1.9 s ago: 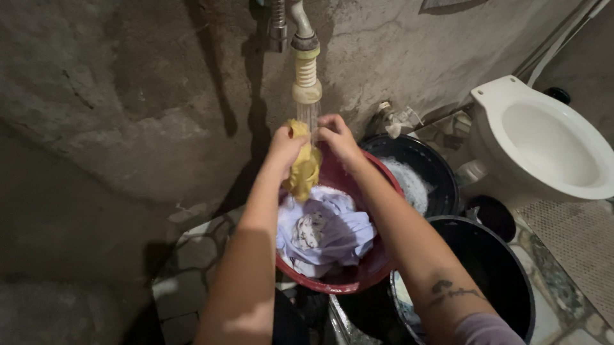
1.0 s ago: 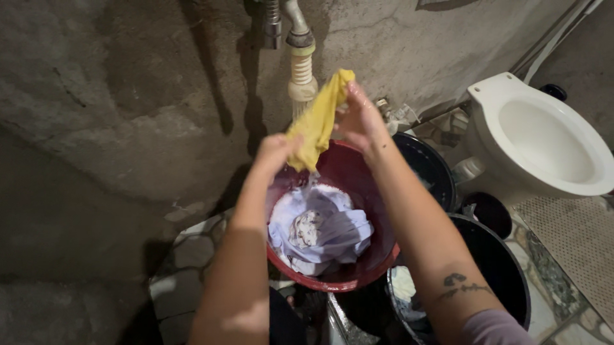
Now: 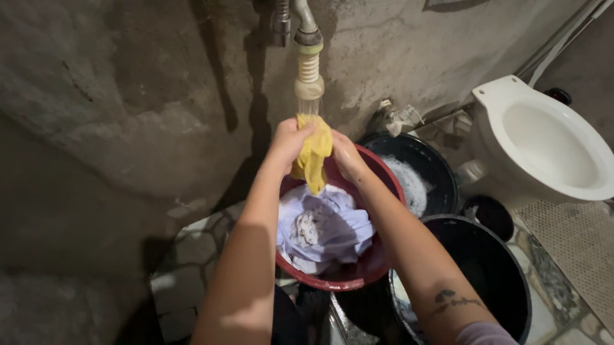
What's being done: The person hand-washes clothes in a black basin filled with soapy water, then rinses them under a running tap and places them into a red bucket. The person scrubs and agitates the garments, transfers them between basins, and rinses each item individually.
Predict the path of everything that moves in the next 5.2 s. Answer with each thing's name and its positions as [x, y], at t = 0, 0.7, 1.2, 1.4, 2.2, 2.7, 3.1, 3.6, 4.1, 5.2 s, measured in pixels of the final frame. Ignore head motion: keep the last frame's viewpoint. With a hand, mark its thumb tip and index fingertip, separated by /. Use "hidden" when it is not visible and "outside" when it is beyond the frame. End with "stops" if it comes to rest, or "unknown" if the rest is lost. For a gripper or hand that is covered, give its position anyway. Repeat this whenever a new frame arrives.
small yellow cloth: [314, 150] [308, 172] [311, 137] [316, 144] [355, 170] [413, 255] [408, 263] [402, 272] [395, 282] [395, 282]
small white patterned garment: [307, 228] [307, 228] [307, 228] [307, 228] [307, 228] [310, 227] [312, 227] [309, 197] [311, 166] [315, 155]
left hand: [314, 124]/[319, 124] [314, 135]/[311, 137] [270, 120]/[281, 124] [294, 136]/[309, 141] [346, 156]/[356, 161] [366, 212]/[357, 211] [312, 154]/[314, 160] [306, 149]/[306, 151] [294, 150]/[285, 143] [304, 133]/[322, 144]
right hand: [325, 133]/[314, 130] [319, 122]/[314, 111] [335, 136]/[327, 124] [315, 121]/[323, 106] [342, 137]/[344, 146] [396, 209]/[396, 208] [316, 217]/[311, 211] [302, 180]/[303, 176] [318, 144]/[320, 133] [330, 116]/[317, 122]

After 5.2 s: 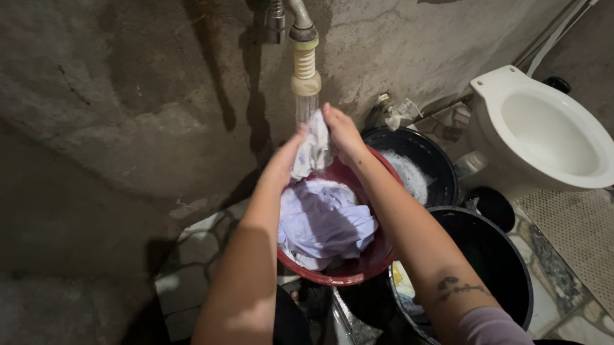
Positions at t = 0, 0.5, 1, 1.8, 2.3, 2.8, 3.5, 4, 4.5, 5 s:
small white patterned garment: [313, 147] [301, 146] [307, 156] [309, 135] [311, 146] [305, 138] [313, 152] [296, 161] [318, 132] [306, 147]
left hand: [303, 125]/[320, 137] [292, 131]/[311, 134] [304, 117]/[313, 121] [314, 151]/[308, 151] [308, 111]/[312, 111] [291, 131]/[307, 129] [306, 129]/[306, 129] [304, 123]/[305, 124] [323, 152]/[321, 156] [305, 121]/[310, 117]
right hand: [328, 108]/[315, 114] [284, 131]/[293, 137] [313, 122]/[321, 115] [321, 98]/[315, 101] [325, 135]/[304, 143] [289, 130]/[296, 135] [321, 142]/[317, 124] [313, 139]/[307, 128] [333, 89]/[330, 86] [324, 126]/[318, 137]

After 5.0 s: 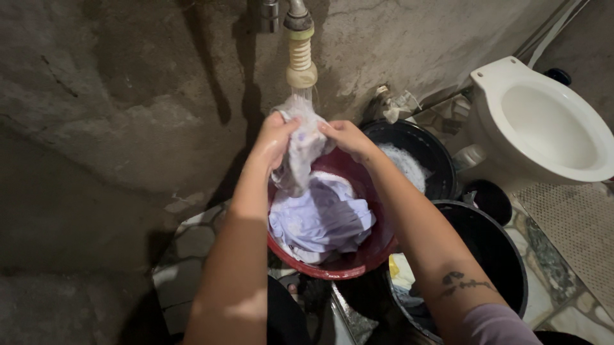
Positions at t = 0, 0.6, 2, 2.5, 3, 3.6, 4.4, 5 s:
small white patterned garment: [301, 142] [301, 151] [297, 131] [321, 143] [427, 240] [414, 243] [398, 248] [398, 248]
lavender garment: [322, 215] [322, 215] [322, 215] [322, 215] [322, 215] [318, 223] [301, 170] [309, 162]
left hand: [300, 117]/[305, 112] [288, 113]/[296, 123] [292, 124]/[307, 120] [317, 127]/[332, 130] [378, 197]/[367, 206] [328, 199]/[313, 184] [259, 122]/[263, 118] [304, 126]/[297, 115]
right hand: [319, 121]/[313, 132] [295, 110]/[296, 112] [280, 128]/[282, 119] [313, 121]/[313, 129] [397, 198]/[400, 201] [335, 214]/[338, 209] [307, 134]/[308, 122] [327, 97]/[316, 99]

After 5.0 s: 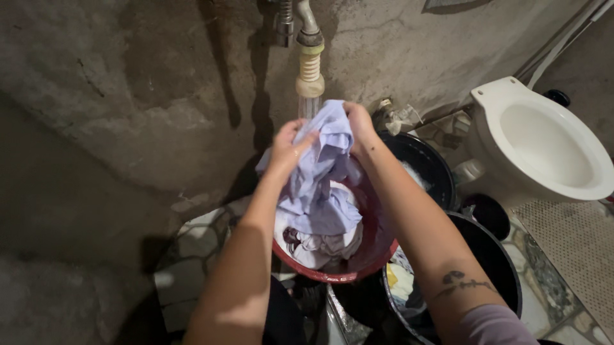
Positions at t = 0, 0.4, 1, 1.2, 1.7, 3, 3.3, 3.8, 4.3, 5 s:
lavender garment: [319, 168] [318, 160] [306, 169] [310, 171] [316, 182] [315, 171] [330, 155] [313, 168] [316, 179] [299, 180]
left hand: [316, 133]/[310, 122] [292, 128]/[293, 134] [268, 116]/[276, 117] [279, 130]/[292, 131] [304, 133]/[311, 145] [319, 124]/[308, 111] [317, 157]/[308, 155] [281, 111]/[290, 109] [324, 155]/[309, 118] [250, 109]/[249, 103]
right hand: [339, 107]/[329, 108] [338, 111]/[346, 99] [321, 131]/[316, 137] [312, 119]/[308, 116] [305, 130]/[307, 130] [322, 110]/[318, 109] [373, 74]/[355, 77] [326, 142]/[321, 131] [295, 136]/[309, 146] [310, 178]/[313, 176]

